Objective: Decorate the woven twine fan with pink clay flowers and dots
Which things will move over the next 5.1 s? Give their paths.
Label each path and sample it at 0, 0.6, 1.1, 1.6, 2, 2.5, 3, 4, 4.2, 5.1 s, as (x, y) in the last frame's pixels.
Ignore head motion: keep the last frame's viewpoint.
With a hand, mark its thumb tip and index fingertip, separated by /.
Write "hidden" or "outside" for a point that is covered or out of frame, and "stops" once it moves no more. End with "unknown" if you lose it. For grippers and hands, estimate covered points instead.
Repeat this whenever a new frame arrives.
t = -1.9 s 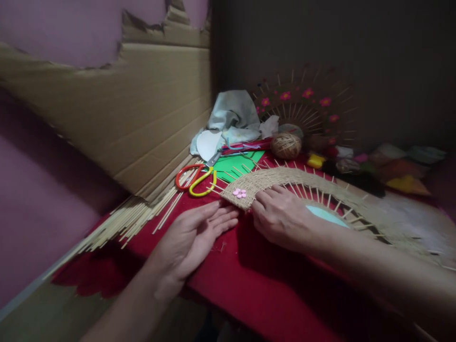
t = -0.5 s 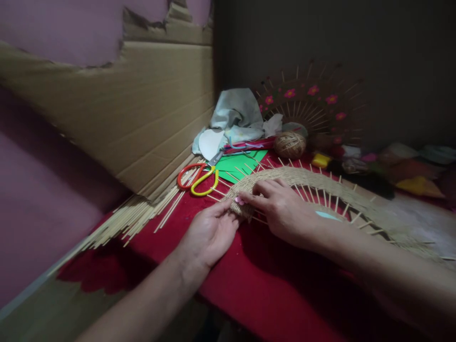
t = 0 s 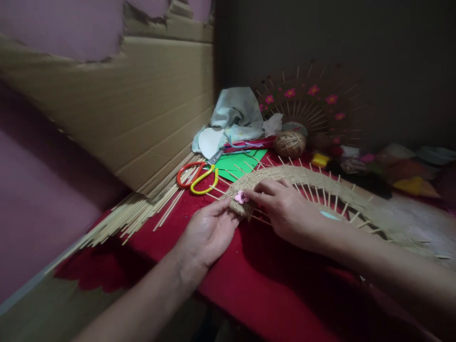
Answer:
woven twine fan with pale blue center: (315, 195) (316, 195) (316, 196) (317, 196) (317, 196) (317, 196) (316, 196) (318, 197) (304, 197) (338, 199)
right hand: (261, 204)/(243, 199) (264, 205)/(244, 199) (265, 212)/(248, 208) (267, 213)/(241, 203) (262, 216)/(243, 208) (264, 213)/(240, 202) (261, 210)/(244, 205) (276, 208)/(251, 201) (309, 203)/(281, 198) (452, 304)/(434, 300)

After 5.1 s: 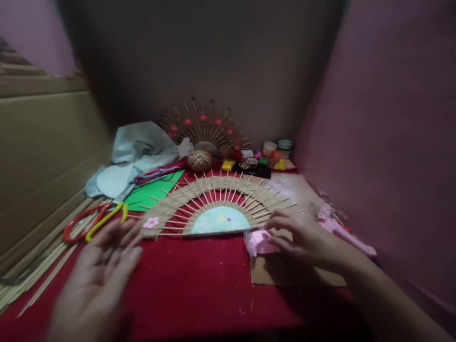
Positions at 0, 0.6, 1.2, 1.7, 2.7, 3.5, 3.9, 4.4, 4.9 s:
yellow clay in clear plastic wrap: (280, 165) (280, 165) (272, 164) (263, 163) (241, 207) (235, 204) (235, 200) (240, 202) (237, 198)
left hand: (137, 243)/(158, 226) (245, 233)/(254, 238) (238, 240)/(242, 241) (226, 207)/(232, 202) (233, 210)/(235, 214) (232, 206)/(230, 212) (230, 215)/(235, 219) (232, 217)/(234, 220) (231, 211)/(235, 219)
right hand: (273, 234)/(268, 236) (246, 188)/(245, 190) unknown

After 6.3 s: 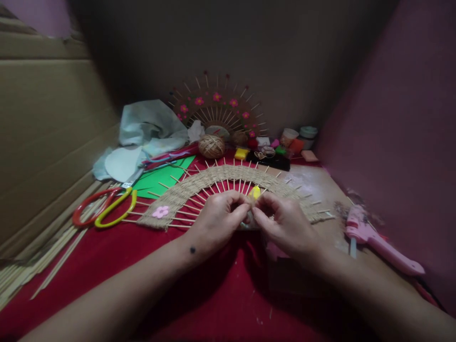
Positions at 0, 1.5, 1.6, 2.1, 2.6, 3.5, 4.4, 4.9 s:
right hand: (256, 210)/(260, 219) (254, 210)/(256, 217) (255, 209)/(257, 216) (258, 209)/(257, 213) (255, 206)/(253, 209) (257, 207)/(257, 211) (257, 206)/(256, 210) (259, 206)/(259, 212)

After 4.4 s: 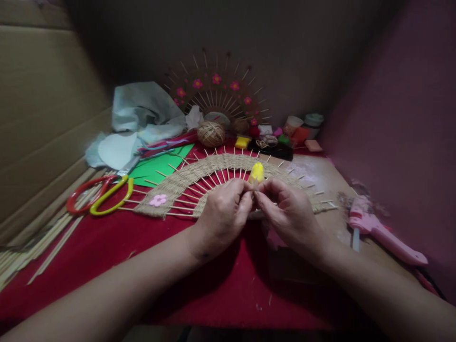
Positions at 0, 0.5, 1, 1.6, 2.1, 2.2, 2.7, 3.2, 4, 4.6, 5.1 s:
yellow clay in clear plastic wrap: (257, 174) (254, 176) (255, 176) (254, 178) (253, 179) (254, 178) (252, 180) (254, 177) (254, 174) (258, 187) (256, 195)
left hand: (248, 194)/(253, 196) (251, 195)/(255, 197) (250, 195)/(253, 198) (252, 195)/(255, 201) (251, 194)/(251, 199) (251, 194)/(253, 199) (251, 195)/(251, 200) (249, 188)/(249, 193) (240, 187)/(242, 189) (241, 188)/(243, 189) (252, 193)/(256, 192)
right hand: (258, 194)/(257, 198) (260, 195)/(260, 200) (261, 195)/(263, 201) (258, 196)/(260, 200) (260, 195)/(263, 200) (260, 194)/(262, 200) (260, 198)/(263, 203) (260, 192)/(262, 196) (256, 196)/(255, 168) (260, 197)/(248, 181) (257, 201)/(246, 191)

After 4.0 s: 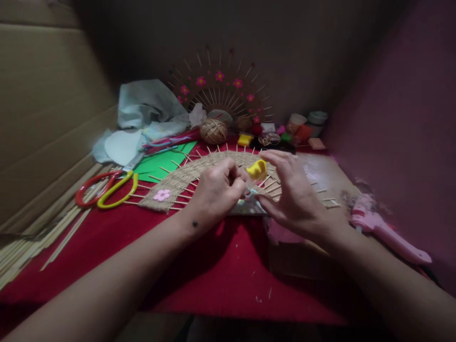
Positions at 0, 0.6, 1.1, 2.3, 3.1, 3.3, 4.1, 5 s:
yellow clay in clear plastic wrap: (256, 170) (260, 183) (258, 190) (264, 183) (259, 190) (264, 185) (281, 182) (277, 183)
tiny yellow clay dot: hidden hidden hidden hidden hidden (236, 166) (242, 176) (233, 173)
left hand: (241, 182)/(244, 184) (243, 183)/(245, 184) (253, 188)/(258, 187) (248, 181)/(248, 179) (251, 191)/(249, 198) (238, 170)/(236, 175) (243, 174)/(247, 174) (239, 163)/(238, 177)
right hand: (258, 191)/(257, 164) (261, 193)/(250, 177) (259, 197)/(247, 186) (268, 191)/(265, 194) (262, 196)/(255, 197) (268, 192)/(266, 196) (281, 186)/(281, 193) (282, 191)/(270, 185)

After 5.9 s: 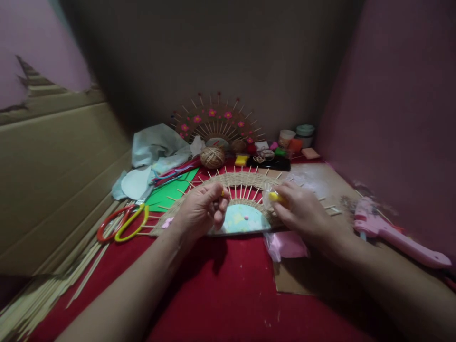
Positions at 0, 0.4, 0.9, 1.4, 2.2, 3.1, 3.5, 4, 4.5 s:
tiny yellow clay dot: (224, 192) (221, 187) hidden hidden hidden (170, 225) stops
left hand: (225, 184)/(228, 195) (225, 183)/(228, 190) (167, 208)/(167, 208) (168, 217)/(170, 218) (173, 225)/(176, 224) (164, 230)/(172, 226) (166, 231)/(172, 225) (170, 232)/(175, 225) (162, 227)/(167, 219)
right hand: (278, 202)/(274, 202) (280, 204)/(284, 208) (276, 208)/(282, 212) stops

